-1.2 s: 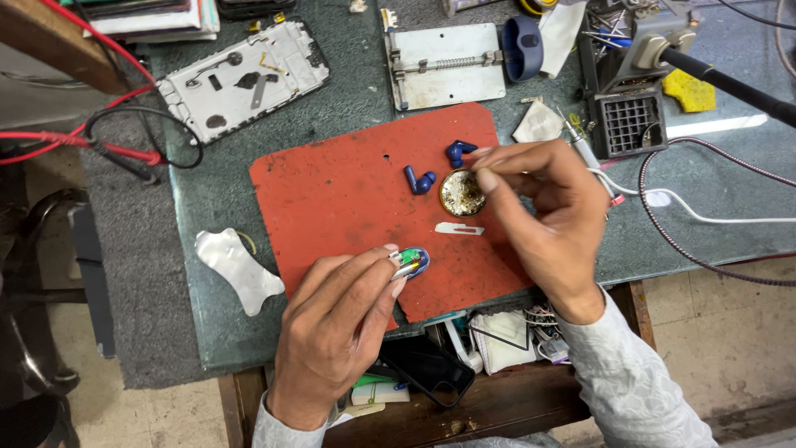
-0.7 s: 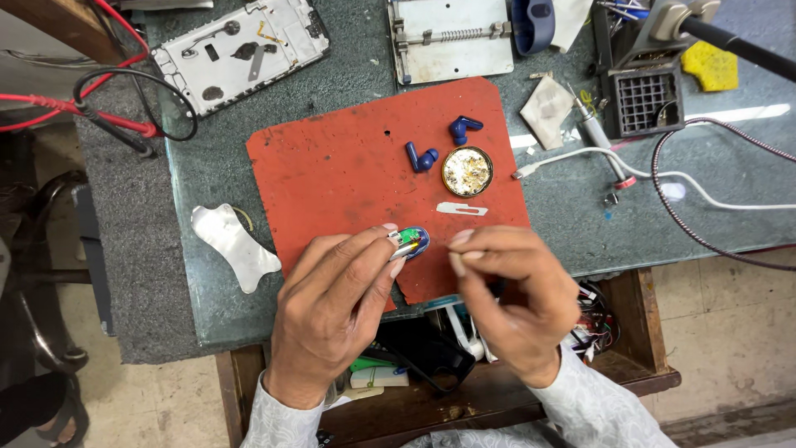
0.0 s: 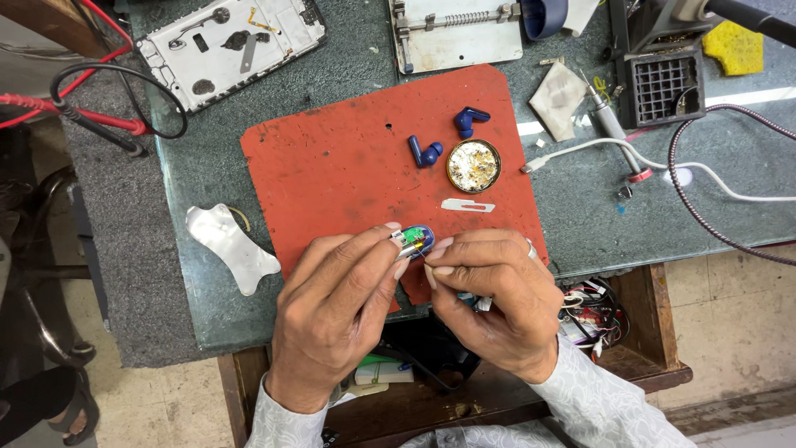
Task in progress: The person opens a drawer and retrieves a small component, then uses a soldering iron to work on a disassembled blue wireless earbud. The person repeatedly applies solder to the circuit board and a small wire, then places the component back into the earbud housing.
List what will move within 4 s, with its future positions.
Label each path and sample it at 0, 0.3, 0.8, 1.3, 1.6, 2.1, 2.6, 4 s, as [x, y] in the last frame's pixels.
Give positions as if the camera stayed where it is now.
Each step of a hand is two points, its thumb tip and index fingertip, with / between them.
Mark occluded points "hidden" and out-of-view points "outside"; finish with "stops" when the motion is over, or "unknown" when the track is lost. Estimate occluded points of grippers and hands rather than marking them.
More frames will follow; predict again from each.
black-handled soldering iron: [755, 19] [755, 19] [755, 19] [755, 19] [755, 19] [755, 19] [755, 19] [578, 306]
short thin piece of solder wire: [423, 259] [422, 259] [423, 262] [426, 259] [424, 260] hidden hidden [508, 192]
right hand: [426, 268]/[444, 270] [423, 268]/[442, 270] [419, 273]/[443, 273] [422, 268]/[444, 269] [422, 272]/[443, 271] [443, 266]/[467, 272] [515, 200]/[532, 196] [536, 264]/[538, 229]

